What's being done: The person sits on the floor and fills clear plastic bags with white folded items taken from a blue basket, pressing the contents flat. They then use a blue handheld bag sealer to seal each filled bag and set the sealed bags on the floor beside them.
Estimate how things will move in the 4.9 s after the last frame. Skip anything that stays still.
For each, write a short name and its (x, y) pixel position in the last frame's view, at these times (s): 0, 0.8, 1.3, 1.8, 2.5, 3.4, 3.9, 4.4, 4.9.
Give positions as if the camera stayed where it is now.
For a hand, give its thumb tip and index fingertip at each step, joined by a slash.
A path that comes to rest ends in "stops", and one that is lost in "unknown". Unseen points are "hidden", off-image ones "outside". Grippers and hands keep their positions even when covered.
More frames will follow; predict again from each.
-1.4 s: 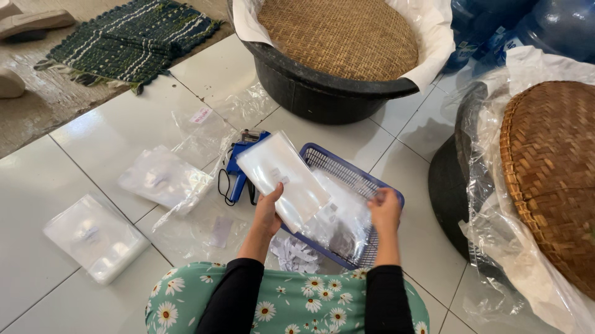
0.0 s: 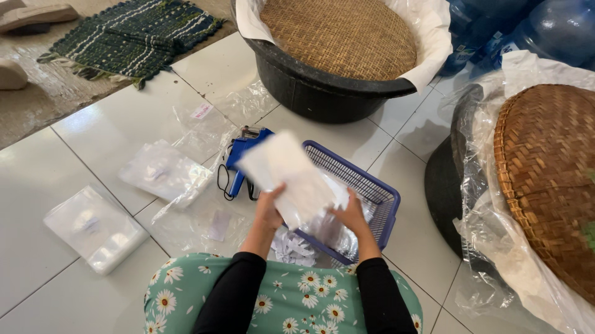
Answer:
thick stack of clear plastic bags: (285, 178) (212, 222) (214, 234) stops
thin bunch of clear plastic bags: hidden (323, 199) (323, 199) (326, 195) (335, 183) (289, 158) (323, 188) (280, 163) (287, 162)
left hand: (286, 178)/(287, 171) (216, 222)/(207, 237) (315, 201)/(301, 180) (330, 206)/(296, 180) (327, 183)/(329, 175) (285, 159)/(260, 149) (308, 186)/(315, 177) (284, 167)/(287, 156) (293, 173)/(293, 160)
right hand: (315, 200)/(344, 177) (325, 206)/(354, 189) (329, 211)/(372, 192) (327, 211)/(367, 183) (344, 189)/(347, 179) (392, 182)/(384, 180) (336, 186)/(340, 183) (331, 193)/(334, 183) (319, 194)/(324, 173)

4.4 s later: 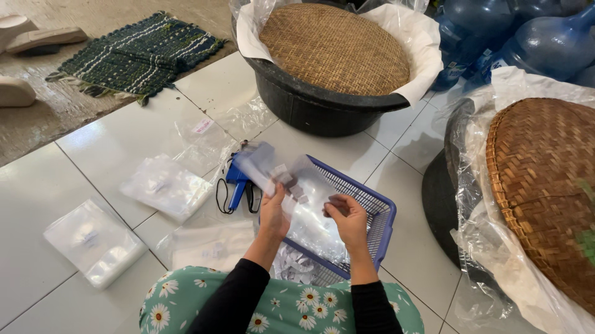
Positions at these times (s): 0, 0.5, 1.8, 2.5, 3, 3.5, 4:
thin bunch of clear plastic bags: (277, 176) (284, 175) (261, 166) (266, 180) (280, 189) (282, 173) (292, 183)
clear plastic bag: hidden hidden hidden (317, 210) (321, 213) (335, 176) hidden
left hand: (281, 181)/(284, 169) (290, 186)/(291, 173) (272, 183)/(265, 167) (268, 204)/(270, 192) (280, 209)/(280, 196) (292, 193)/(288, 180) (269, 181)/(267, 173)
right hand: (328, 205)/(331, 196) (316, 206)/(320, 186) (308, 204)/(341, 209) (302, 201)/(312, 206) (303, 205)/(304, 207) (338, 196)/(342, 183) (294, 189)/(295, 182)

